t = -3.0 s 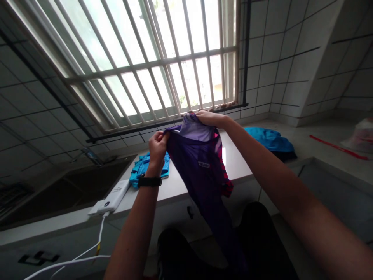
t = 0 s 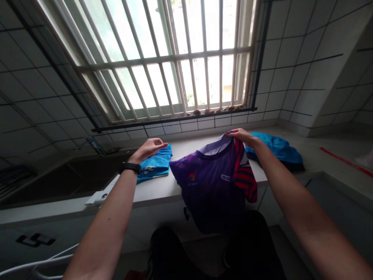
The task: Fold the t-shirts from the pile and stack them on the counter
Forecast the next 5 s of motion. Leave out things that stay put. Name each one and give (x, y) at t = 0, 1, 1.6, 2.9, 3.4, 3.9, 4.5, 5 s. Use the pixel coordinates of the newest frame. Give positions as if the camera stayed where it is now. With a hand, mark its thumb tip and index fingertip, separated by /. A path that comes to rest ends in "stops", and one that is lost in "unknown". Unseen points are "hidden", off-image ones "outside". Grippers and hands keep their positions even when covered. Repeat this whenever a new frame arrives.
purple t-shirt with pink striped sleeve: (214, 183) (219, 175) (186, 182) (207, 180) (199, 180) stops
left hand: (172, 145)/(165, 148) (195, 165)/(194, 166) (158, 131)/(159, 128) (161, 149)/(157, 152) (167, 153)/(170, 148) (185, 166)/(184, 162) stops
right hand: (221, 135)/(227, 139) (213, 107)/(211, 120) (233, 131)/(229, 126) (238, 127)/(237, 127) (222, 154)/(218, 146) (228, 159)/(228, 155) (241, 148)/(240, 149) (248, 150)/(249, 152)

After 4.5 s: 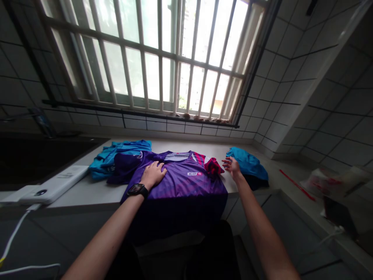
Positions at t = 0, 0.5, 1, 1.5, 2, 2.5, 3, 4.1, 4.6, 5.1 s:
left hand: (164, 168)/(164, 164) (165, 169)/(164, 164) (165, 168)/(163, 164) (165, 168)/(163, 163) (165, 168)/(164, 164) (165, 169)/(164, 164) (165, 169)/(164, 164) (128, 166)/(130, 160) (122, 170)/(117, 170) (110, 159)/(104, 160)
right hand: (222, 159)/(221, 160) (228, 163)/(229, 165) (226, 167)/(229, 163) (233, 166)/(233, 159) (227, 169)/(230, 164) (232, 156)/(229, 160) (211, 168)/(208, 165) (199, 173)/(198, 168) stops

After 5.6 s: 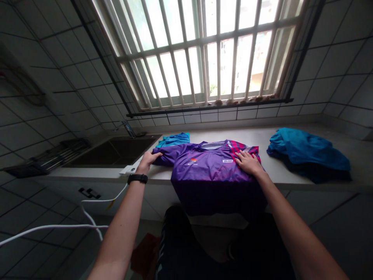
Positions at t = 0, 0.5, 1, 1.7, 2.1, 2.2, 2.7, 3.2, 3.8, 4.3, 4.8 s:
purple t-shirt with pink striped sleeve: (214, 171) (215, 172) (215, 172) (212, 172) (210, 172) (211, 173) (211, 173) (210, 162) (211, 163) (209, 166) (209, 167)
left hand: (163, 155)/(161, 153) (182, 149)/(178, 148) (194, 164)/(193, 162) (192, 160)/(188, 159) (183, 153)/(178, 151) (184, 153)/(180, 149) (187, 154)/(188, 147) (185, 130)/(185, 129) (181, 143)/(178, 144) (175, 168)/(178, 167) (174, 164)/(179, 163)

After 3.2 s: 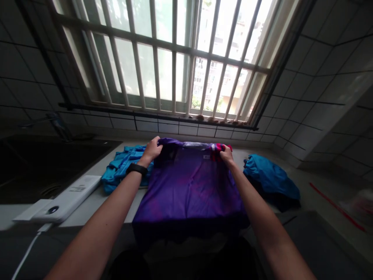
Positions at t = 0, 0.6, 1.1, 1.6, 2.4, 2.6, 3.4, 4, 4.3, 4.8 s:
purple t-shirt with pink striped sleeve: (189, 188) (193, 194) (189, 196) (190, 198) (196, 196) (195, 193) (205, 191) (205, 189) (206, 199) (201, 179)
left hand: (162, 146)/(162, 145) (156, 167)/(152, 167) (143, 203)/(146, 199) (143, 198)/(149, 193) (196, 214)/(192, 206) (187, 203)/(189, 191) (188, 213)/(188, 199) (179, 217)/(192, 215) (175, 231)/(187, 227) (187, 158)/(186, 149)
right hand: (217, 153)/(215, 150) (224, 172)/(223, 169) (235, 203)/(233, 202) (246, 191)/(238, 182) unknown

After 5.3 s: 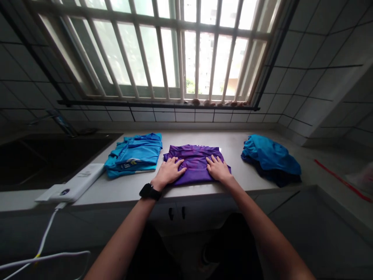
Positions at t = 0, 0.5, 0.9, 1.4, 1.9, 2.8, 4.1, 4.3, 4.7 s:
purple t-shirt with pink striped sleeve: (195, 164) (190, 175) (192, 175) (194, 159) (199, 166) (136, 151) stops
left hand: (185, 168)/(183, 161) (194, 196)/(187, 193) (171, 197)/(181, 189) (176, 147)/(184, 141) (185, 165)/(180, 158) (152, 165)/(148, 167) (188, 174)/(182, 176) (189, 175)/(183, 177) (188, 176)/(185, 179)
right hand: (207, 165)/(206, 158) (198, 186)/(190, 175) (202, 201)/(191, 199) (212, 159)/(208, 154) (211, 165)/(215, 168) (138, 153)/(137, 146) (200, 165)/(198, 167) (198, 166)/(197, 167) (194, 171)/(194, 171)

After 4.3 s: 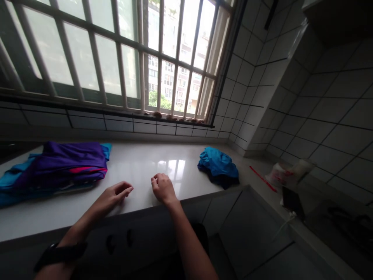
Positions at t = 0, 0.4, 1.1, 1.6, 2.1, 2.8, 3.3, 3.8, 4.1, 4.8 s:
turquoise blue t-shirt: (219, 163) (219, 163) (214, 163) (215, 164) (209, 153) (157, 147) (145, 181) (145, 176) (152, 178) (156, 180)
left hand: (138, 189)/(132, 193) (137, 191)/(134, 195) (135, 192)/(135, 195) (136, 193)/(135, 195) (136, 192)/(135, 195) (136, 190)/(137, 184) (134, 185)/(137, 190) (140, 193)/(136, 176) (139, 192)/(136, 178) (140, 192)/(141, 183)
right hand: (152, 179)/(151, 181) (147, 185)/(148, 185) (212, 163)/(218, 164) (213, 161)/(216, 164) (199, 117)/(205, 122) (197, 94)/(182, 104) (162, 166)/(164, 160) (158, 167)/(151, 161) (172, 169)/(173, 154) (153, 183)/(156, 179)

